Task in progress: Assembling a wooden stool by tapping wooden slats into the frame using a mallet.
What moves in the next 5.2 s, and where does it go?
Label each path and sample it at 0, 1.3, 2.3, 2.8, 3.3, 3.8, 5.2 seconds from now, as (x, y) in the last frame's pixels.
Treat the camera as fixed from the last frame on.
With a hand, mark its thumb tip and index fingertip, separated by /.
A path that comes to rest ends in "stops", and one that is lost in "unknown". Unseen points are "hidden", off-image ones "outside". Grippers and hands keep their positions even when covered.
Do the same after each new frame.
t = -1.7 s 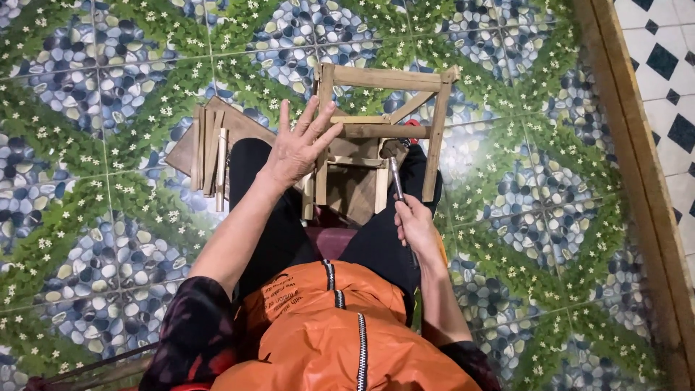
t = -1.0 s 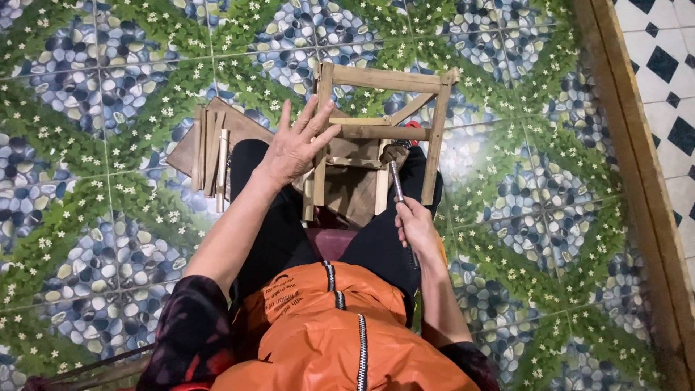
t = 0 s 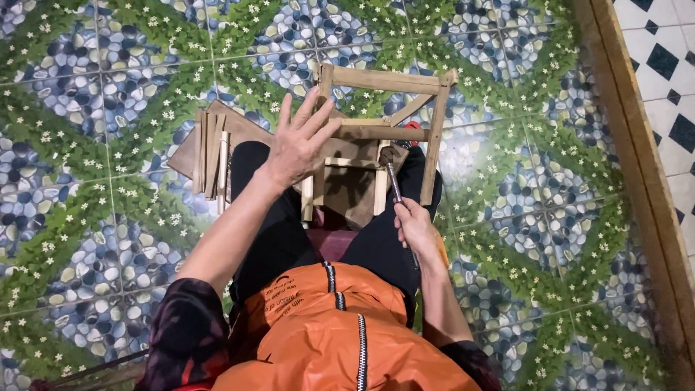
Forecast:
left hand: (329, 136)/(340, 121) (349, 118)/(342, 120) (345, 122)/(342, 129) stops

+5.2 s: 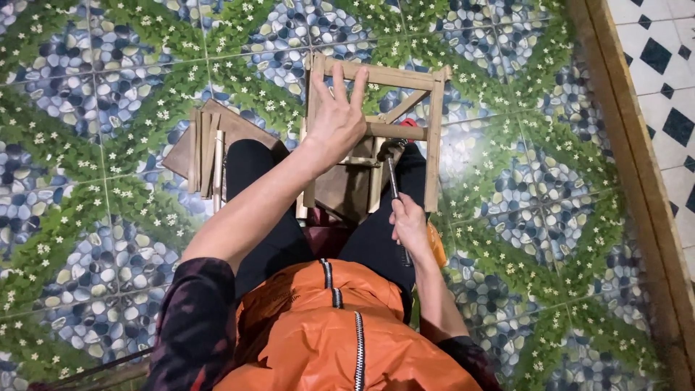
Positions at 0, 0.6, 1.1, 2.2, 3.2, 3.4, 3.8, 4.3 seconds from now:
left hand: (346, 119)/(344, 117) (348, 118)/(342, 119) (351, 119)/(348, 110) (350, 119)/(344, 112) (353, 118)/(348, 112) (349, 128)/(350, 124) (369, 235)/(368, 232) (361, 222)/(369, 197)
right hand: (397, 200)/(397, 191) (391, 202)/(383, 201) (398, 198)/(393, 192) (394, 200)/(388, 193) (392, 199)/(387, 199) (389, 201)/(386, 209) (392, 200)/(389, 196) (393, 204)/(390, 200)

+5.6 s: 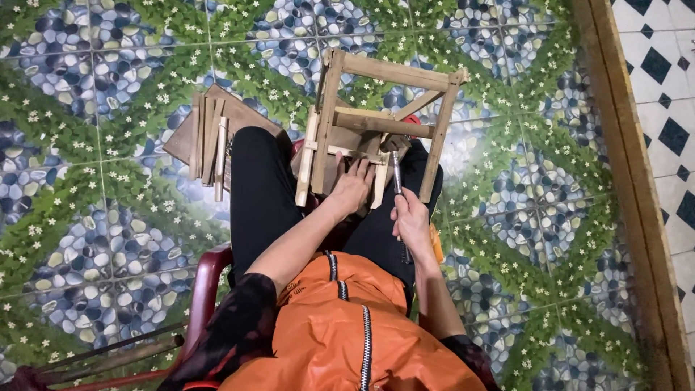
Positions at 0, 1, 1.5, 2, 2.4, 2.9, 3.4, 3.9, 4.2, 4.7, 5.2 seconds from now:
left hand: (364, 201)/(373, 167) (364, 202)/(373, 168) (364, 203)/(373, 168) (365, 202)/(373, 171) (365, 200)/(373, 171) (364, 201)/(374, 172) (361, 188)/(370, 168) (358, 187)/(372, 162) stops

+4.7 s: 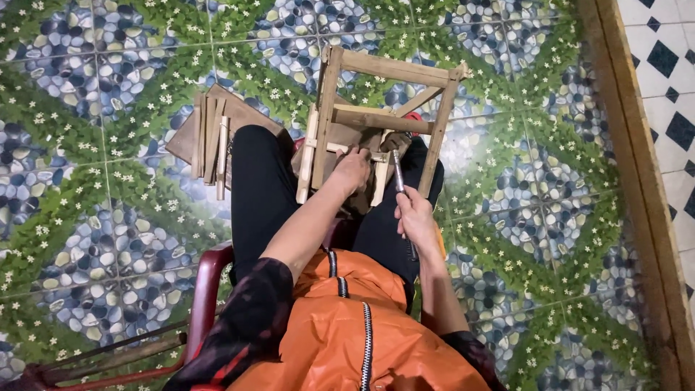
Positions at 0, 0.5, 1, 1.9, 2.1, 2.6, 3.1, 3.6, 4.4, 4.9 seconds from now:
left hand: (361, 182)/(364, 170) (359, 179)/(364, 168) (359, 177)/(364, 166) (362, 173)/(362, 168) (361, 174)/(363, 169) (361, 173)/(365, 166) (359, 181)/(365, 164) (365, 179)/(371, 151) (362, 164)/(371, 145) (358, 169)/(371, 143)

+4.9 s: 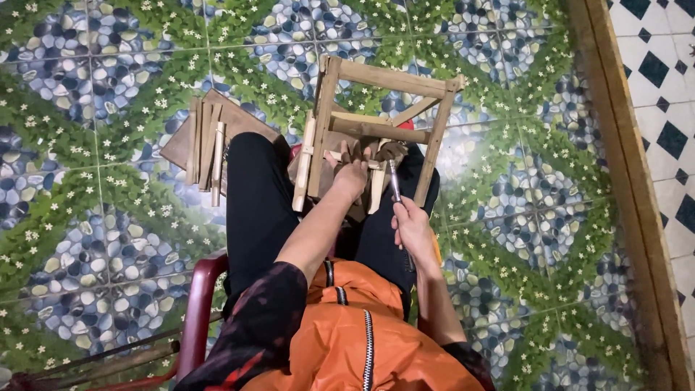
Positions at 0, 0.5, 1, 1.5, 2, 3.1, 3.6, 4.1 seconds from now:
left hand: (355, 176)/(368, 151) (354, 173)/(368, 151) (354, 173)/(368, 152) (355, 174)/(366, 152) (358, 174)/(365, 151) (353, 200)/(364, 151) stops

